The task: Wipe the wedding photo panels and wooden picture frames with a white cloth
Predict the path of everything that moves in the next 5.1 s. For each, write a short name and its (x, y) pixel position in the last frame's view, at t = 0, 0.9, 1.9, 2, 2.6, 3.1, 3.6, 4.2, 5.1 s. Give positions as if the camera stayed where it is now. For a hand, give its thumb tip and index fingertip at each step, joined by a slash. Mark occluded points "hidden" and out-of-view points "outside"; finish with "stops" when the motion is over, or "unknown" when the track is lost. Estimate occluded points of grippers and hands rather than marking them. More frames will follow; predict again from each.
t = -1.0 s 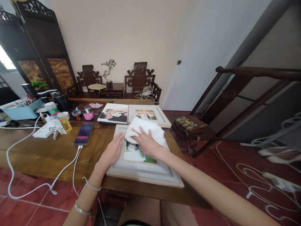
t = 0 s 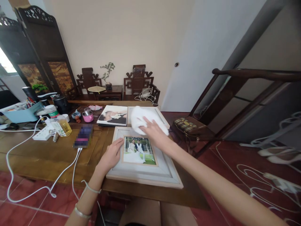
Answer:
white cloth: (148, 121) (174, 157) (164, 156) (166, 168) (155, 133) (155, 169) (142, 136) (146, 139) (168, 146)
left hand: (119, 149)/(126, 140) (116, 149)/(125, 140) (116, 148)/(125, 141) (116, 148)/(125, 141) (116, 149)/(125, 141) (116, 149)/(125, 141) (117, 148)/(125, 140) (121, 144)/(123, 135) (120, 146)/(118, 134)
right hand: (152, 134)/(138, 129) (186, 175)/(160, 169) (168, 173)/(148, 166) (174, 191)/(148, 182) (155, 145)/(141, 139) (166, 194)/(139, 184) (144, 150)/(128, 144) (146, 153)/(130, 144) (177, 163)/(156, 154)

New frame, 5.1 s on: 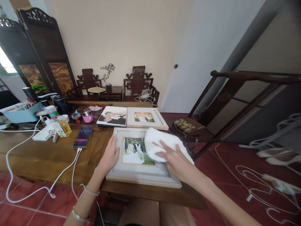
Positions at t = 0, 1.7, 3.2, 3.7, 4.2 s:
white cloth: (166, 146) (162, 165) (162, 165) (159, 162) (159, 153)
wooden frame with garden wedding photo: (140, 153) (127, 104) (146, 114) stops
white wedding portrait panel: (113, 116) (113, 116) (113, 116) (114, 115) (100, 113)
left hand: (119, 147)/(117, 135) (100, 106)/(103, 107) (117, 111)/(112, 111) (109, 115)/(104, 117) (94, 112)/(90, 114)
right hand: (174, 163)/(153, 154) (177, 130)/(167, 135) (161, 127)/(157, 122) (164, 168)/(156, 168) (169, 160)/(158, 161)

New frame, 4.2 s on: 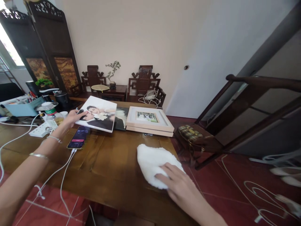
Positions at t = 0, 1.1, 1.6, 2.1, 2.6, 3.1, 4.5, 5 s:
white cloth: (159, 164) (180, 146) (158, 153) (156, 149) (157, 148) (152, 164) (153, 148) (155, 166)
white wedding portrait panel: (97, 114) (131, 164) (135, 162) stops
left hand: (90, 112)/(86, 114) (121, 145)/(121, 143) (127, 142)/(125, 138) (122, 159)/(123, 148) (120, 159)/(122, 147) (119, 157)/(120, 146) unknown
right hand: (170, 180)/(156, 179) (183, 153)/(187, 152) (165, 170)/(149, 165) (154, 167)/(142, 159) (158, 166)/(145, 159) (160, 191)/(145, 188) (156, 166)/(144, 160) (163, 196)/(144, 189)

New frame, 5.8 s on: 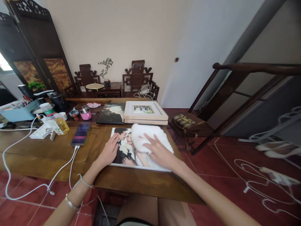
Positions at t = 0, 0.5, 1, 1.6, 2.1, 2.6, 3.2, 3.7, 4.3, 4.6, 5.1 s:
white cloth: (151, 139) (144, 139) (146, 167) (139, 138) (151, 141) (142, 161) (153, 153) (160, 147) (153, 132) (156, 143) (156, 154)
right hand: (154, 153)/(142, 149) (146, 154)/(134, 149) (155, 193)/(136, 188) (136, 153)/(125, 148) (144, 152)/(136, 147) (154, 181)/(136, 180) unknown

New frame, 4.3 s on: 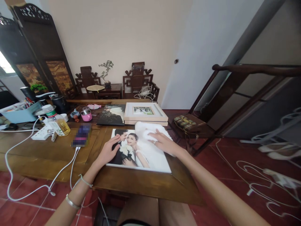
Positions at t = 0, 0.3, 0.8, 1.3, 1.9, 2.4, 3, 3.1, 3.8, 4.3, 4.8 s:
white cloth: (152, 132) (155, 143) (156, 154) (154, 140) (148, 138) (145, 157) (139, 133) (139, 138) (153, 135) (146, 166) (145, 139)
right hand: (154, 142)/(145, 139) (160, 159)/(148, 156) (166, 173)/(154, 171) (157, 153)/(147, 149) (150, 151)/(140, 148) (153, 179)/(135, 174) (138, 144)/(129, 141) (139, 151)/(129, 148) (147, 144)/(141, 140) (156, 189)/(137, 185) (142, 152)/(132, 146)

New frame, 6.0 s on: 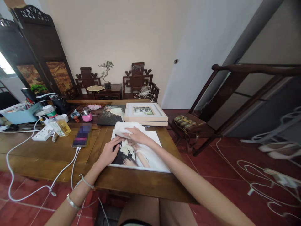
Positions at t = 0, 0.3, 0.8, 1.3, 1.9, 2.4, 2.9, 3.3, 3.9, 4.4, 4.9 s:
white cloth: (153, 135) (154, 134) (155, 161) (154, 136) (156, 158) (152, 134) (150, 162) (146, 131) (144, 169) (142, 131) (142, 166)

